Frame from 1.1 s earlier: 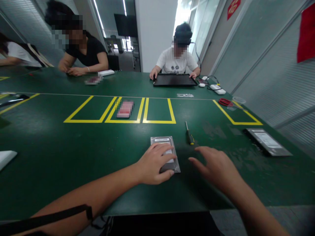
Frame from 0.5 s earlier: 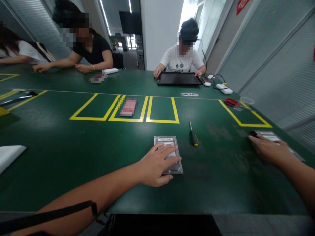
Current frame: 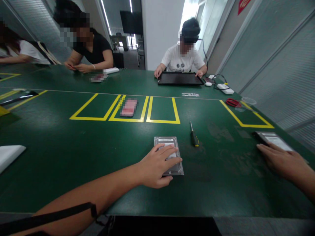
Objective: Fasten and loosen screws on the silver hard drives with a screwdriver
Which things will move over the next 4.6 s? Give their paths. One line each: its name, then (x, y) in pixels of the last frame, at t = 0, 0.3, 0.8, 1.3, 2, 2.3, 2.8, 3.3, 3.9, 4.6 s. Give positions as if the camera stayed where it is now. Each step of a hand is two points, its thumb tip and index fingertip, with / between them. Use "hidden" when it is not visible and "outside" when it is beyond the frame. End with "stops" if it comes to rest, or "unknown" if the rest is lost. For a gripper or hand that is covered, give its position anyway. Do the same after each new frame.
right hand: (268, 155)/(259, 148) (271, 154)/(259, 149) (275, 153)/(262, 148) (276, 154)/(264, 150) (271, 152)/(265, 151) (268, 152)/(265, 152) (265, 156)/(269, 154) (212, 132)/(212, 134) (167, 141)/(167, 143) (171, 142)/(169, 145)

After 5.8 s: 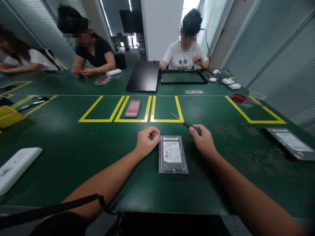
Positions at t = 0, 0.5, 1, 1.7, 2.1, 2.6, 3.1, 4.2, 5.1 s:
black and yellow screwdriver: (187, 125) (185, 125) (184, 128) (184, 129) (183, 129) (182, 127) (180, 129) (171, 117) (164, 123)
right hand: (191, 127)/(191, 129) (191, 127)/(190, 130) (189, 128)/(188, 130) (189, 129)/(188, 130) (189, 129)/(188, 131) (189, 129)/(188, 130) (187, 130)/(187, 132) (170, 113)/(172, 108) (163, 117)/(166, 115)

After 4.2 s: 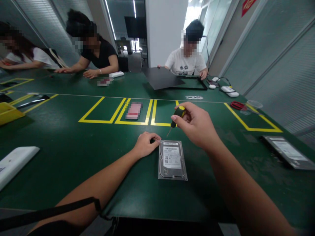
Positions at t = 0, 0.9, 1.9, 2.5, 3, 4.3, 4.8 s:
black and yellow screwdriver: (174, 123) (166, 127) (163, 126) stops
right hand: (172, 117)/(175, 113) (165, 122)/(167, 120) (163, 117)/(163, 116) (161, 118)/(164, 116) (165, 118)/(162, 116) (162, 117)/(162, 116) (162, 117)/(163, 117)

